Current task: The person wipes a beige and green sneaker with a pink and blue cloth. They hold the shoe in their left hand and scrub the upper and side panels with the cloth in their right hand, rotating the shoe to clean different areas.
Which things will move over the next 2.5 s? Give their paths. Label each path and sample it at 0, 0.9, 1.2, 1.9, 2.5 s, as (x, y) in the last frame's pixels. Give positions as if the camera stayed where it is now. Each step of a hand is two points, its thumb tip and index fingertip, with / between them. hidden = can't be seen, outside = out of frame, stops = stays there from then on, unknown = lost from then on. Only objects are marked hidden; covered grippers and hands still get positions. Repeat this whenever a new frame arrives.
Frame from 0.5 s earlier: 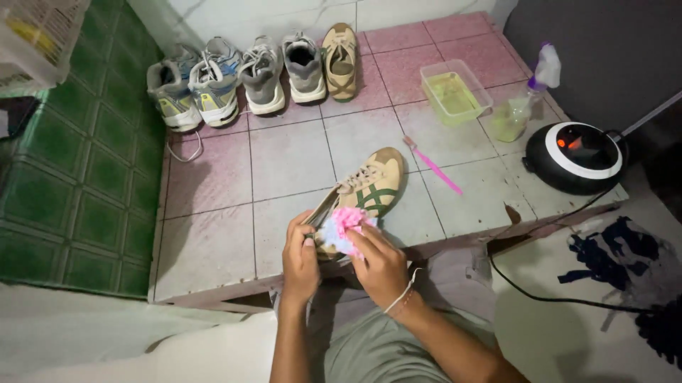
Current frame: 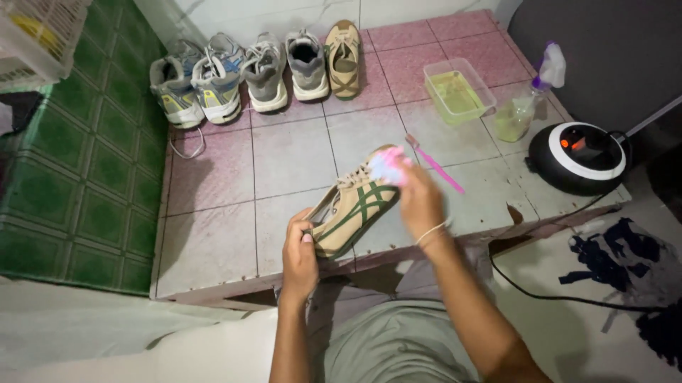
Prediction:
pink and blue cloth: (388, 166) (341, 238) (387, 188) (360, 204) (395, 163)
right hand: (403, 177)/(395, 165) (355, 250)/(334, 241) (405, 198)/(396, 182) (381, 223)/(363, 206) (416, 183)/(394, 162)

